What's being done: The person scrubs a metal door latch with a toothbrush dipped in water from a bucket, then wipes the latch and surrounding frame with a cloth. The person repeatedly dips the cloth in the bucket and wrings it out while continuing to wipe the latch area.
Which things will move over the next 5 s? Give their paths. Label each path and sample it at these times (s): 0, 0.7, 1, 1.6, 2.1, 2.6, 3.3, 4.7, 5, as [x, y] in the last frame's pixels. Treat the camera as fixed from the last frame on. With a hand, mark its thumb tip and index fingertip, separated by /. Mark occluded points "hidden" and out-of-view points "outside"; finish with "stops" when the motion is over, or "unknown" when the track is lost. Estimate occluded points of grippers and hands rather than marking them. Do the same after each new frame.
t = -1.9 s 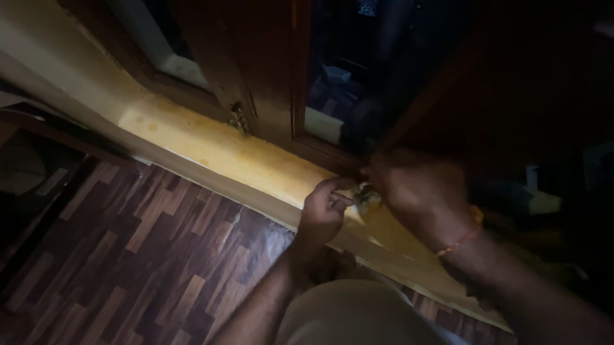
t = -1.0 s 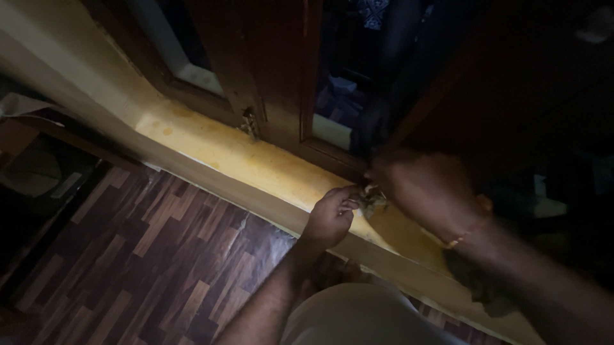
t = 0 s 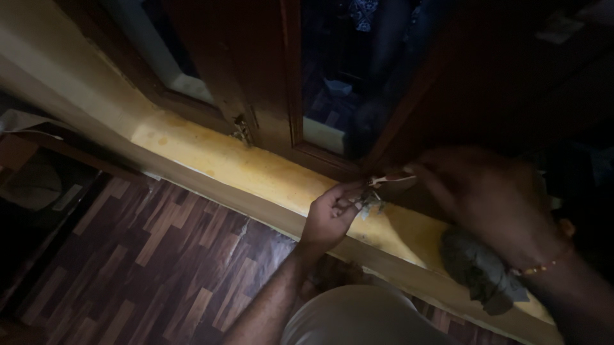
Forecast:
red and white toothbrush: [413, 177] [409, 198] [409, 202] [436, 225] [421, 207] [420, 185] [429, 171] [391, 211] [393, 212]
left hand: [360, 206]/[362, 186] [365, 210]/[366, 186] [364, 207]/[364, 186] [374, 207]/[364, 186] [373, 216]/[353, 191] [377, 227]/[356, 189] [368, 221]/[353, 189] [342, 206]/[350, 192] [344, 206]/[349, 190]
right hand: [420, 185]/[409, 163] [456, 227]/[461, 224] [448, 222]/[449, 214] [455, 237]/[454, 220] [414, 215]/[414, 196] [419, 191]/[421, 179] [442, 181]/[453, 158] [399, 226]/[411, 214] [402, 228]/[411, 218]

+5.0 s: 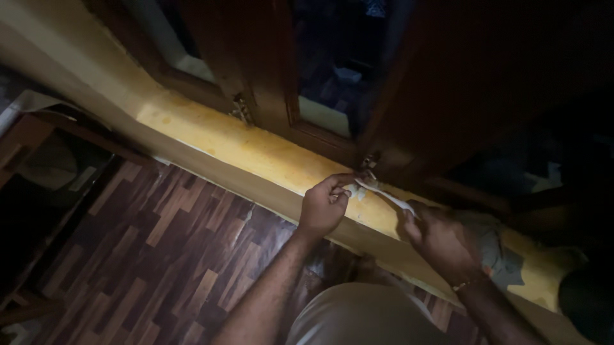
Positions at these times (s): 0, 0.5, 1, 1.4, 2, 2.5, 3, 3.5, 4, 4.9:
red and white toothbrush: [395, 200] [402, 193] [404, 189] [400, 195] [455, 237] outside outside outside outside outside
left hand: [346, 193]/[352, 176] [348, 195]/[352, 177] [349, 197]/[352, 173] [351, 199]/[354, 175] [372, 179]/[371, 173] [526, 280]/[523, 269] outside outside outside outside
right hand: [404, 217]/[414, 208] [416, 206]/[424, 197] [423, 203]/[422, 201] [413, 208]/[414, 210] [465, 263]/[476, 252] outside outside outside outside outside

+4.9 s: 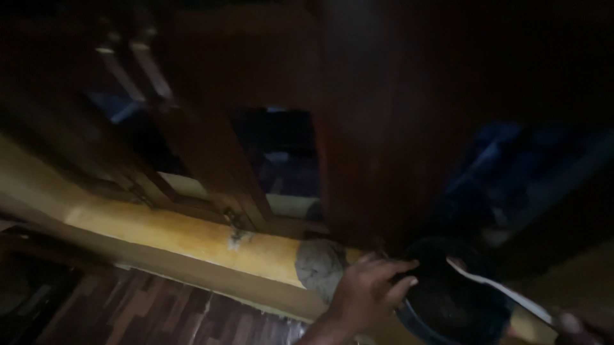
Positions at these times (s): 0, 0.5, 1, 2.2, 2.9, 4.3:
red and white toothbrush: [508, 292] [377, 245] [275, 209] [156, 86] [161, 84] [171, 25]
left hand: [414, 280]/[413, 260] [335, 219]/[336, 207] [198, 174]/[198, 170] [92, 86]/[113, 65] [113, 95]/[120, 62] [89, 84]/[130, 73]

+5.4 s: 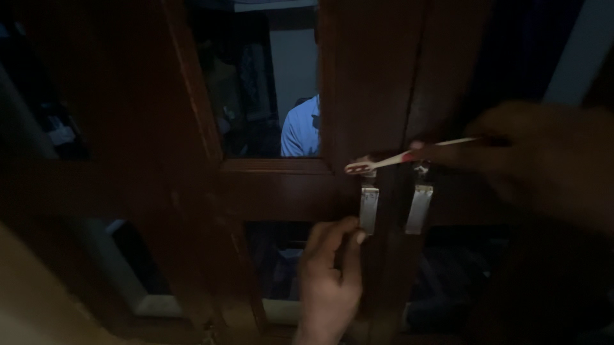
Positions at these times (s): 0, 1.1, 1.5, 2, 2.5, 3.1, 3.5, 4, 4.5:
red and white toothbrush: [414, 154] [451, 155] [415, 162] [435, 160] [428, 156] [407, 166] [442, 154] [409, 158] [402, 156]
left hand: [358, 234]/[361, 222] [358, 236]/[363, 221] [358, 234]/[359, 218] [371, 201]/[364, 189] [369, 205]/[365, 195] [357, 214]/[353, 205] [352, 207]/[344, 198] [350, 201]/[347, 194] [354, 209]/[352, 199]
right hand: [491, 188]/[434, 151] [480, 188]/[419, 155] [485, 194]/[424, 160] [481, 191]/[429, 162] [468, 187]/[420, 163] [488, 179]/[423, 159] [515, 164]/[457, 156] [472, 160]/[422, 154] [474, 170]/[430, 149]

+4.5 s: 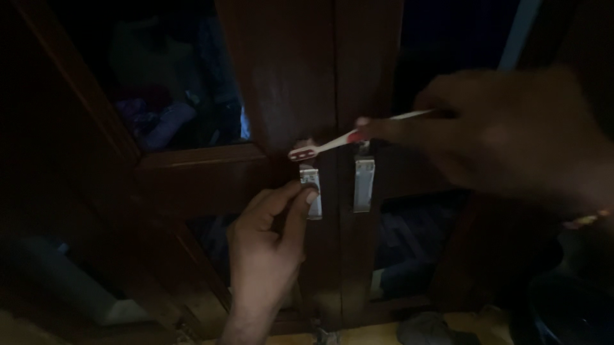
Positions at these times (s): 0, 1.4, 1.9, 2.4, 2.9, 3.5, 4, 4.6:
red and white toothbrush: [359, 135] [428, 216] [359, 219] [379, 220] [370, 223] [360, 222] [378, 221] [376, 222]
left hand: [311, 198]/[310, 186] [304, 205]/[305, 200] [307, 227]/[301, 224] [310, 233]/[300, 231] [311, 234]/[295, 229] [309, 236]/[296, 232] [310, 236]/[299, 233] [311, 238]/[301, 236]
right hand: [433, 143]/[385, 125] [480, 259]/[440, 216] [398, 239]/[378, 225] [416, 231]/[396, 222] [396, 242]/[384, 230] [397, 239]/[383, 226] [395, 237]/[395, 212] [394, 237]/[394, 219]

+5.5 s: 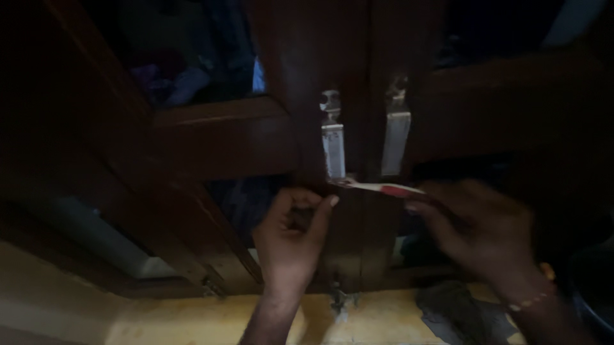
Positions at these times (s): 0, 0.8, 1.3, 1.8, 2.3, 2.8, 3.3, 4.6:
red and white toothbrush: [398, 192] [486, 239] outside outside outside [542, 264] [404, 246] [389, 199]
left hand: [329, 203]/[317, 204] [353, 211]/[342, 207] [564, 299]/[554, 267] outside/[584, 272] outside/[581, 255] [478, 259]/[462, 238] [326, 220]/[312, 201] [315, 180]/[303, 151]
right hand: [413, 205]/[418, 187] [506, 256]/[513, 239] outside outside [584, 259]/[561, 246] [532, 247]/[515, 233] [439, 275]/[427, 249] [407, 208]/[394, 199]

